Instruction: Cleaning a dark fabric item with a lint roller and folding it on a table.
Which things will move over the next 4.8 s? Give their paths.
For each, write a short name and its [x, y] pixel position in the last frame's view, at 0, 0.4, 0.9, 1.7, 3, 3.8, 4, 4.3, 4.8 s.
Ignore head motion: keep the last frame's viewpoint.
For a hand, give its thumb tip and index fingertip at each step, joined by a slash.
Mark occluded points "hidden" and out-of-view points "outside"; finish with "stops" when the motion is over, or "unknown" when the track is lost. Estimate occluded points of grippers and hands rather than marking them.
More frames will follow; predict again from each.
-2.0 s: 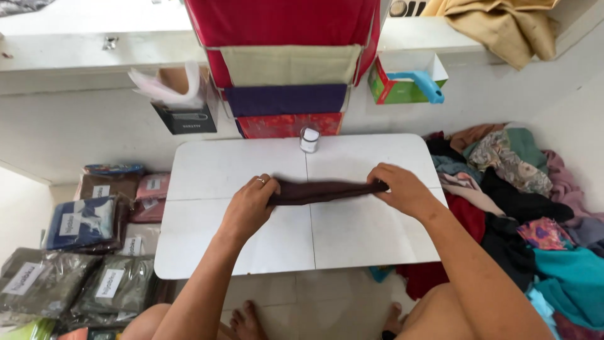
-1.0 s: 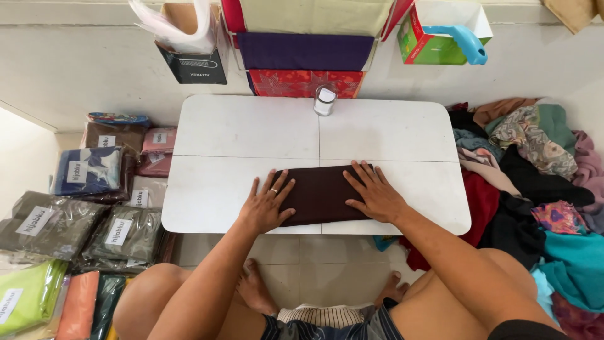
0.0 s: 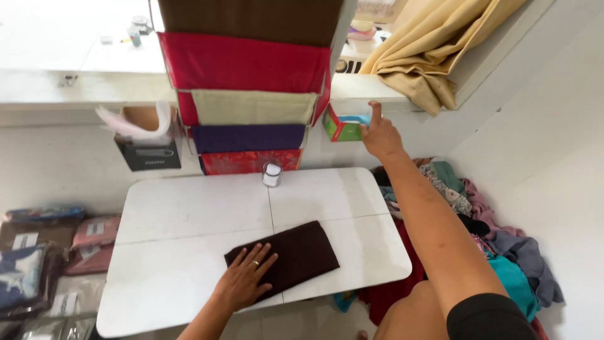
dark brown fabric: [284, 262] [274, 240] stops
blue lint roller: [358, 120] [310, 196] [296, 202] [311, 219] [280, 226] [287, 241] [252, 265] [254, 264] [253, 239]
left hand: [274, 285]/[274, 254] [272, 266]/[263, 241] [267, 271]/[252, 241] [266, 271]/[250, 240] [265, 273]/[247, 239] [235, 262]/[234, 246] [226, 259]/[229, 248] [221, 262]/[229, 248] [217, 251]/[222, 243]
right hand: [365, 126]/[371, 103] [337, 209]/[329, 192] [314, 215]/[306, 204] [328, 225]/[319, 216] [293, 238]/[290, 227] [312, 235]/[299, 230] [278, 260]/[262, 255] [282, 259]/[266, 252] [276, 235]/[262, 229]

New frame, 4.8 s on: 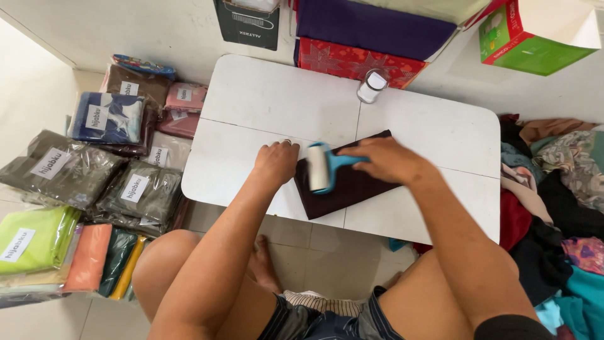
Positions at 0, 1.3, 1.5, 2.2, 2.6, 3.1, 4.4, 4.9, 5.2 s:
dark brown fabric: [347, 178] [355, 183] [350, 187] [357, 180] [360, 183] [371, 192] [347, 179] [353, 178] [354, 175]
blue lint roller: [330, 164] [580, 35] [563, 50] [571, 45] stops
left hand: [285, 160]/[292, 153] [352, 206]/[349, 168] [350, 208]/[342, 167] [349, 210]/[345, 160] [387, 192]/[377, 155] [412, 190]/[392, 160] [353, 190]/[350, 158] [356, 196]/[346, 160] [337, 194]/[338, 165]
right hand: [356, 168]/[341, 156] [594, 76]/outside [573, 64]/outside [396, 166]/[402, 168] [401, 175]/[402, 173] [421, 197]/[421, 196] [337, 184]/[348, 158] [373, 170]/[380, 136] outside

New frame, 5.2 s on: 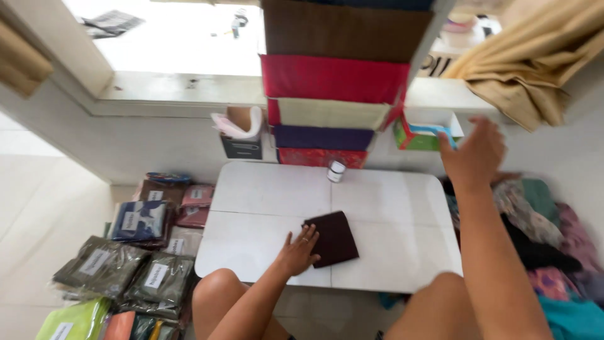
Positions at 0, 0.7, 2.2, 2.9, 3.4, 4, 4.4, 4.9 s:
dark brown fabric: [330, 239] [326, 238] [326, 238] [326, 238] [326, 238] [325, 244] [321, 251] [324, 250]
blue lint roller: [437, 131] [375, 204] [350, 244] [324, 237] [318, 220] [394, 201] [427, 132] [426, 133]
left hand: [317, 256]/[315, 232] [319, 261]/[309, 226] [313, 259]/[310, 227] [290, 243]/[294, 219] [288, 241]/[291, 216] [319, 248]/[309, 217] [313, 256]/[306, 223] [315, 255]/[313, 230]
right hand: [442, 134]/[472, 120] [387, 226]/[393, 210] [370, 254]/[358, 242] [344, 246]/[333, 233] [326, 234]/[326, 220] [409, 223]/[410, 204] [438, 142]/[447, 129] [346, 203]/[359, 179]

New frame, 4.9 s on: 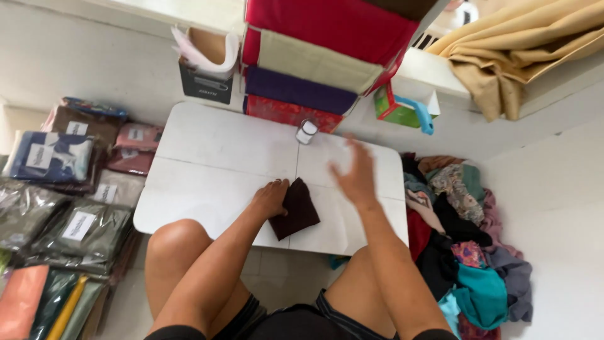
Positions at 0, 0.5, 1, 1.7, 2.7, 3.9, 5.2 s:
dark brown fabric: [292, 209] [296, 215] [298, 180] [296, 202] [297, 202] [304, 199] [301, 197]
blue lint roller: [417, 108] [417, 108] [417, 108] [417, 108] [417, 108] [417, 108] [306, 179]
left hand: [284, 214]/[284, 188] [286, 220]/[290, 185] [284, 192]/[289, 184] [284, 205]/[287, 197] [277, 216]/[283, 191] [293, 220]/[287, 201] [291, 218]/[278, 179]
right hand: [328, 165]/[345, 142] [308, 211]/[302, 195] [323, 198]/[309, 188] [293, 222]/[293, 217] [301, 234]/[301, 212] [384, 125]/[422, 116] [319, 191]/[315, 179]

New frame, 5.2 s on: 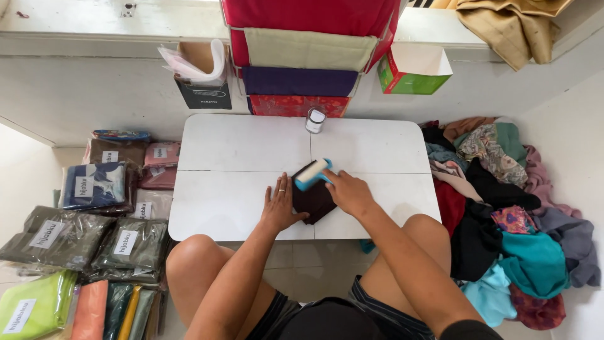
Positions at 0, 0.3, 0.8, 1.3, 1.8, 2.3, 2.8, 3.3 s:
blue lint roller: [316, 175] [322, 177] [333, 189] [345, 197] [303, 179] [320, 211] [326, 214] [446, 65]
right hand: [330, 185]/[324, 174] [335, 185]/[331, 174] [346, 194]/[341, 184] [357, 203]/[350, 193] [314, 190]/[308, 177] [333, 223]/[328, 210] [340, 228]/[333, 214] [449, 91]/[459, 66]

